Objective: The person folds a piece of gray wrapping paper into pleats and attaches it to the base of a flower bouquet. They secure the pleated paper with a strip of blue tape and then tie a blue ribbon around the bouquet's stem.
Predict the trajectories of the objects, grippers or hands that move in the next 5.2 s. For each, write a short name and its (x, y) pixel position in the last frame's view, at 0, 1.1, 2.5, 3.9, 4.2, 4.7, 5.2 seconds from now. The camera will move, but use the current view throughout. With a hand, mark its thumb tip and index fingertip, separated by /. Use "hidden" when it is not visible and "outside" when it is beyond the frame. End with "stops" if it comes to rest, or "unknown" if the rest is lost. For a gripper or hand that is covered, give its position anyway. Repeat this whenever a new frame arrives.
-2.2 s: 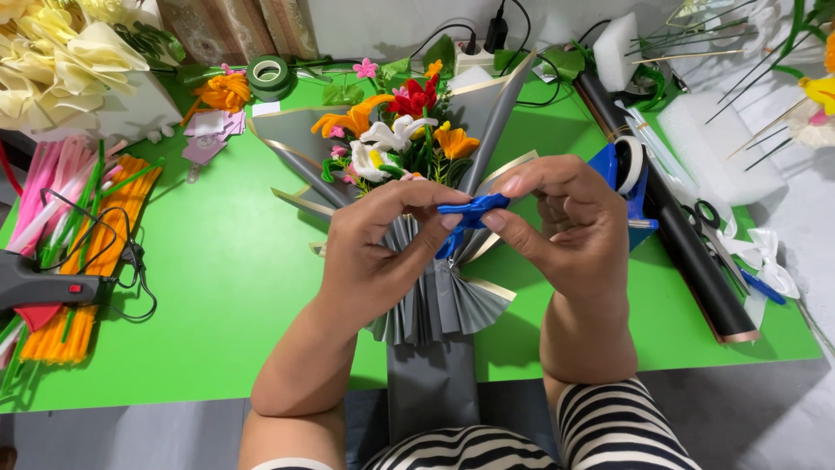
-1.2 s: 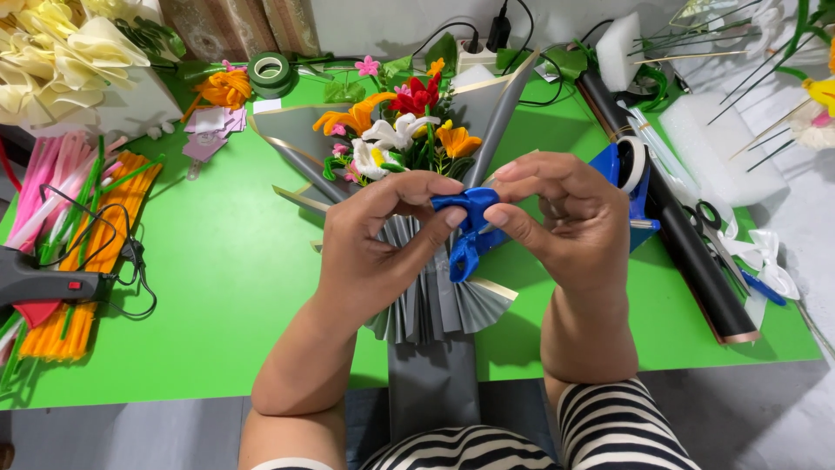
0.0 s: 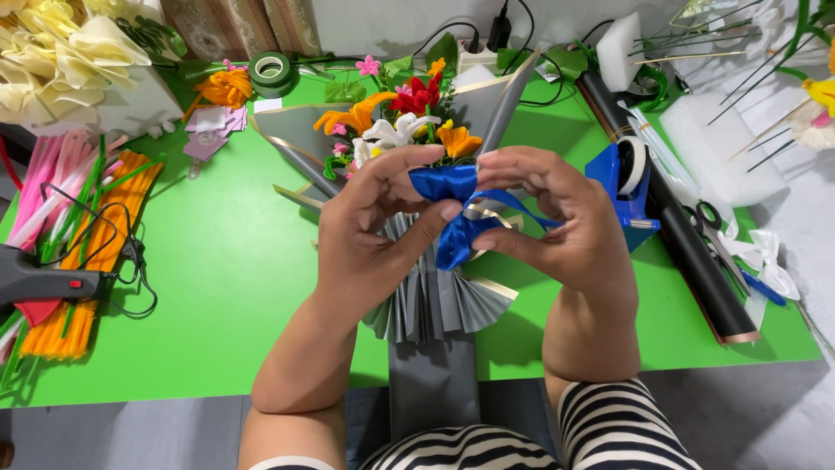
blue satin ribbon bow: (462, 213) (478, 193) (469, 193) (472, 217) (466, 222) (466, 212) (476, 208)
left hand: (449, 207)/(433, 155) (465, 229)/(445, 161) (456, 223)/(451, 182) (459, 205)/(449, 220) (455, 205)/(443, 227) (457, 212)/(453, 209) (477, 225)/(483, 223)
right hand: (477, 249)/(489, 165) (485, 225)/(510, 162) (481, 229)/(509, 165) (495, 226)/(510, 176) (495, 231)/(514, 189) (477, 235)/(499, 160) (502, 221)/(530, 140)

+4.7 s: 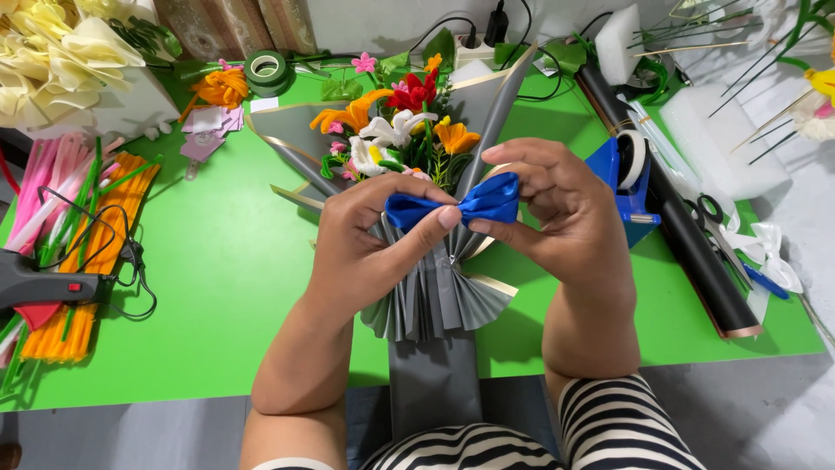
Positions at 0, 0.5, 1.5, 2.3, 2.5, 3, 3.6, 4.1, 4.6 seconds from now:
blue satin ribbon bow: (462, 210) (471, 206) (468, 216) (469, 201) (477, 187) (492, 177) (492, 177) (472, 191) (457, 199)
left hand: (452, 210)/(449, 207) (471, 223)/(478, 221) (438, 201)/(429, 191) (460, 217)/(455, 178) (459, 227)/(440, 153) (434, 212)/(400, 211) (438, 205)/(436, 170) (450, 232)/(400, 139) (441, 211)/(400, 148)
right hand: (473, 233)/(494, 157) (497, 219)/(525, 136) (505, 236)/(506, 165) (510, 213)/(536, 169) (515, 196)/(558, 148) (535, 188)/(572, 175) (531, 185)/(553, 149) (514, 198)/(534, 168) (497, 212)/(513, 176)

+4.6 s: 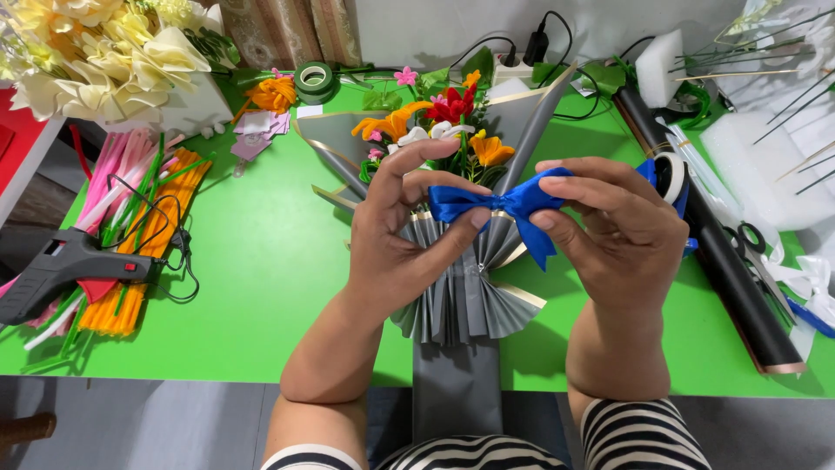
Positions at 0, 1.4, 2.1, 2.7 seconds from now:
blue satin ribbon bow: (498, 202) (495, 210) (494, 212) (416, 206)
left hand: (482, 212)/(450, 150) (491, 219)/(461, 163) (488, 213)/(472, 172) (405, 204)/(365, 170)
right hand: (535, 218)/(553, 184) (529, 234)/(562, 183) (527, 245)/(550, 166) outside

